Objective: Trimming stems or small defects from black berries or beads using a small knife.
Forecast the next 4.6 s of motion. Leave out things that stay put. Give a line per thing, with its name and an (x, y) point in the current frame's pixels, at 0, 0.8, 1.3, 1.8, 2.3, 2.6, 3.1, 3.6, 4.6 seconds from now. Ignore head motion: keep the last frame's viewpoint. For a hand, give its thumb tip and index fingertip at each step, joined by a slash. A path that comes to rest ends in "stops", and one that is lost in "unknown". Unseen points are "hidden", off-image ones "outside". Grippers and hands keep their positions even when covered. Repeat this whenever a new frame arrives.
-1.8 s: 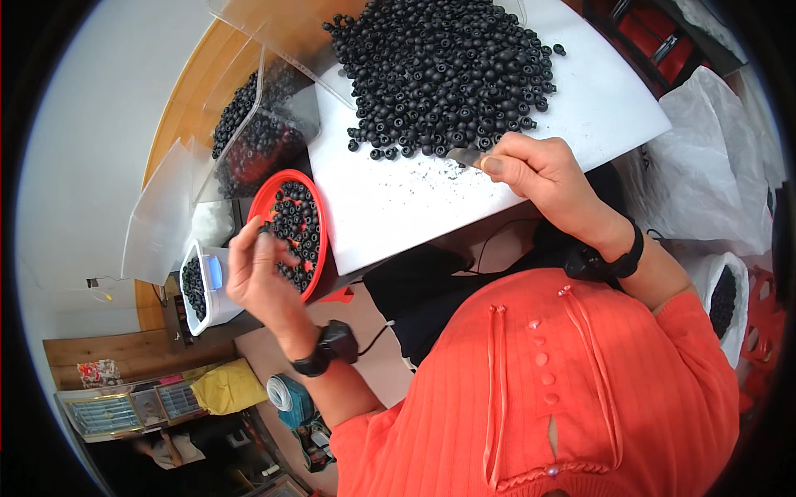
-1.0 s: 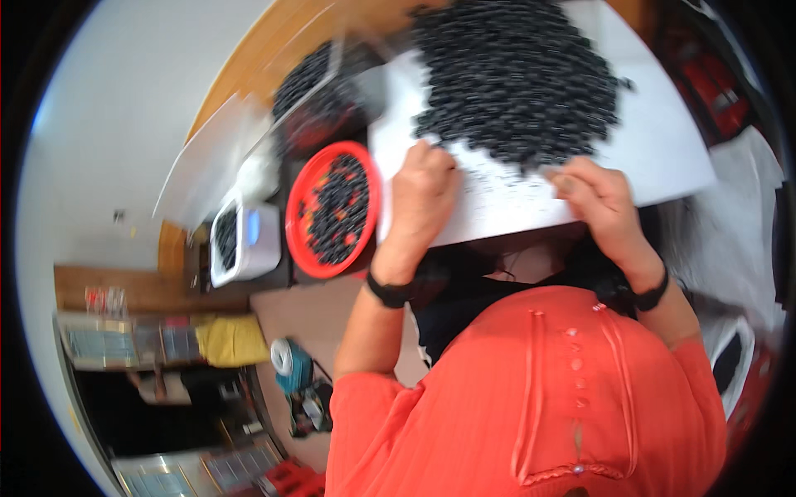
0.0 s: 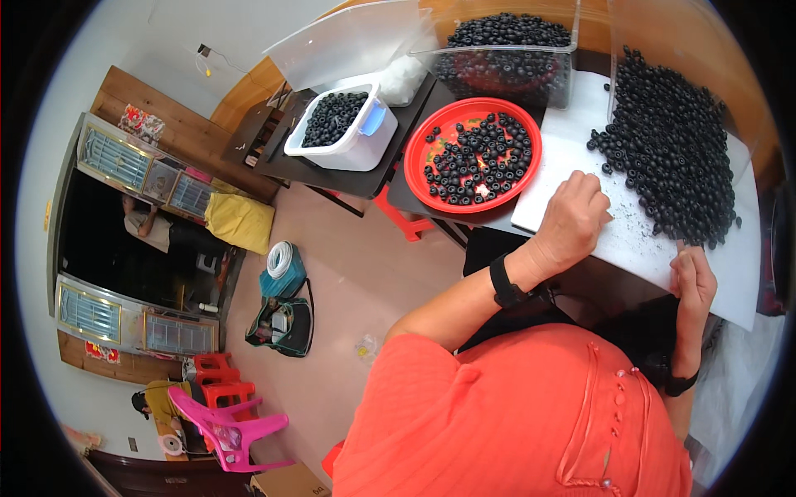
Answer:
small knife: (680, 247) (660, 240) (655, 236) (645, 226) (636, 223) stops
black bead: hidden (604, 214) (590, 200) (606, 205) (631, 214) (634, 215) stops
left hand: (606, 216)/(601, 211) (586, 212)/(589, 208) (566, 199)/(577, 191) (588, 207)/(592, 198) (613, 208)/(623, 198) (612, 209)/(625, 197) (613, 212)/(626, 201) stops
right hand: (684, 253)/(676, 269) (667, 253)/(661, 257) (660, 247)/(660, 259) (654, 240)/(656, 251) (643, 235)/(647, 252) stops

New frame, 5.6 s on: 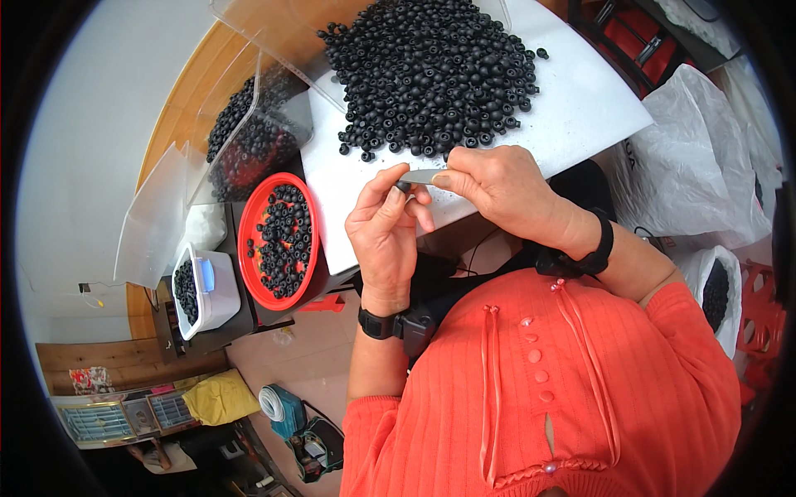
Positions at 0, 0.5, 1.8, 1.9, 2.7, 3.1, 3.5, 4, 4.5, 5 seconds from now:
small knife: (425, 176) (423, 176) (403, 292) (404, 283) (416, 253) (451, 259) (426, 271) (477, 136) (444, 172) (436, 177)
black bead: (367, 157) (367, 157) (367, 157) (367, 157) hidden hidden hidden (366, 157) (368, 159) (369, 181)
left hand: (395, 190)/(402, 163) (395, 188)/(402, 161) (321, 108)/(322, 103) (323, 104)/(324, 98) (351, 107)/(356, 93) (326, 109)/(328, 95) (358, 146)/(358, 134) (372, 166)/(365, 159) (374, 163)/(366, 156) (376, 181)/(373, 179)
right hand: (438, 181)/(463, 184) (437, 181)/(462, 183) (382, 310)/(361, 263) (383, 307)/(366, 257) (388, 292)/(386, 239) (411, 286)/(409, 248) (402, 303)/(393, 267) (500, 146)/(495, 155) (469, 169)/(467, 172) (456, 178)/(463, 179)

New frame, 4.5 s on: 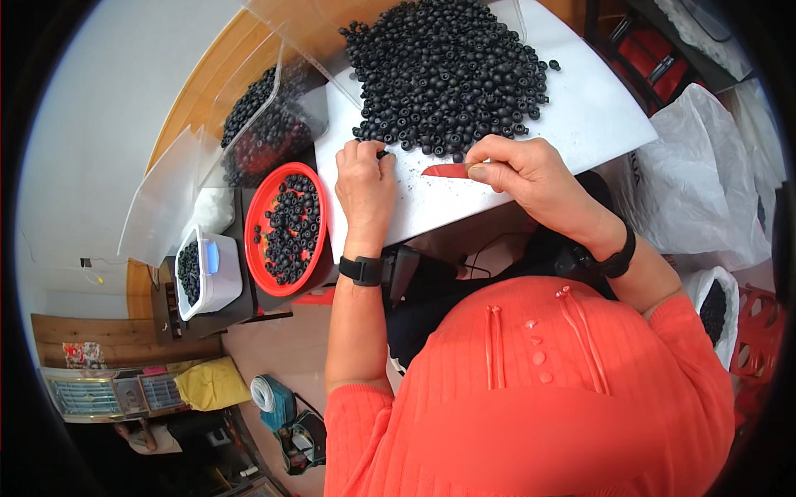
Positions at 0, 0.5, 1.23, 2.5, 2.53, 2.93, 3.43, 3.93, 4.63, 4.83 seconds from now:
small knife: (454, 170) (446, 175) (423, 238) (438, 199) (443, 210) (455, 260) (417, 262) (465, 158) (439, 152) (439, 163)
black bead: (382, 154) (381, 175) (384, 163) (384, 163) (384, 163) (384, 163) (384, 163) (384, 163) (395, 179) (394, 183)
left hand: (387, 159)/(379, 151) (388, 176)/(384, 173) (317, 76)/(329, 69) (608, 155)/(621, 124) (654, 208)/(671, 180) (679, 287)/(692, 281) (644, 261)/(655, 253) (379, 182)/(380, 169) (386, 186)/(377, 177) (394, 179)/(390, 174)
right hand: (478, 169)/(476, 173) (465, 177)/(472, 179) (385, 261)/(393, 223) (422, 255)/(407, 247) (423, 269)/(403, 258) (413, 302)/(405, 279) (410, 279)/(397, 260) (463, 185)/(484, 203) (456, 163)/(460, 157) (458, 171)/(473, 167)

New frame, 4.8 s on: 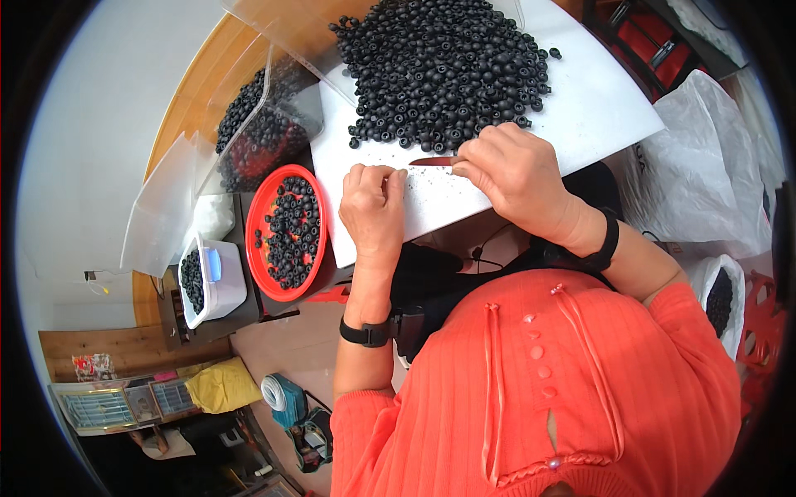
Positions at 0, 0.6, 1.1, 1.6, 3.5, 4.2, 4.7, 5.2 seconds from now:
small knife: (439, 162) (452, 169) (446, 178) (421, 183) (439, 176) (440, 177) (437, 187) (440, 179)
black bead: (393, 183) (390, 194) (387, 202) hidden (410, 186) stops
left hand: (394, 178)/(390, 173) (386, 196)/(375, 194) (375, 216)/(364, 208) (385, 193)/(384, 185) (407, 192)/(413, 164) (409, 191)/(415, 164) stops
right hand: (459, 169)/(474, 164) (472, 172)/(488, 167) (470, 179)/(481, 176) (448, 181)/(454, 180) (455, 179)/(478, 177) (454, 183)/(481, 183) stops

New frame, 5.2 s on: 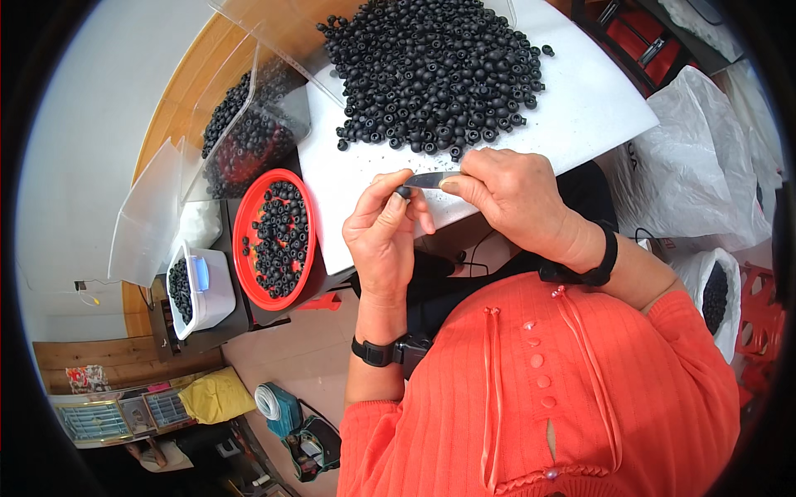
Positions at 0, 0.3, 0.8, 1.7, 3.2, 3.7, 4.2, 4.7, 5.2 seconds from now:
small knife: (432, 180) (433, 181) (433, 182) (433, 179) (436, 181) (443, 180) (471, 178) (474, 175) (474, 172)
left hand: (399, 196)/(406, 172) (400, 197)/(408, 173) (401, 196)/(407, 171) (399, 192)/(412, 169) (396, 194)/(410, 168) (405, 191)/(421, 174) (272, 217)/(267, 198) (406, 128)/(357, 105) (422, 157)/(389, 129)
right hand: (446, 187)/(477, 185) (447, 188)/(478, 186) (447, 187)/(477, 187) (448, 185)/(476, 183) (450, 187)/(481, 185) (456, 185)/(480, 185) (482, 183)/(488, 182) (488, 179)/(490, 180) (487, 177)/(489, 179)

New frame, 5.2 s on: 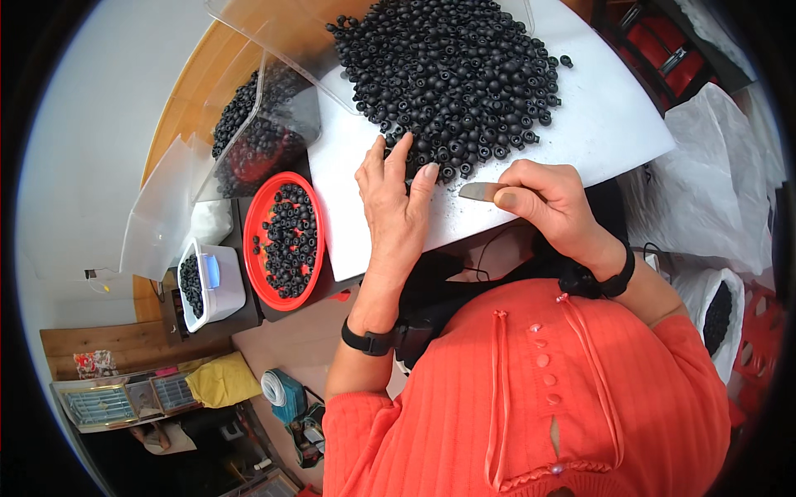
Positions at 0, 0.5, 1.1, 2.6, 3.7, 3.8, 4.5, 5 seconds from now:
small knife: (484, 191) (486, 187) (481, 184) (441, 199) (439, 200) (439, 200) (449, 196) (436, 208)
left hand: (433, 168)/(401, 137) (398, 218)/(377, 201) (397, 220)/(389, 213) (402, 219)/(411, 195) (408, 214)/(420, 189) stops
right hand: (496, 199)/(498, 198) (496, 195)/(503, 196) (492, 195)/(499, 193) (461, 202)/(483, 202) (456, 207)/(484, 205) (456, 207)/(484, 205) (464, 202)/(487, 203) (457, 212)/(480, 210)

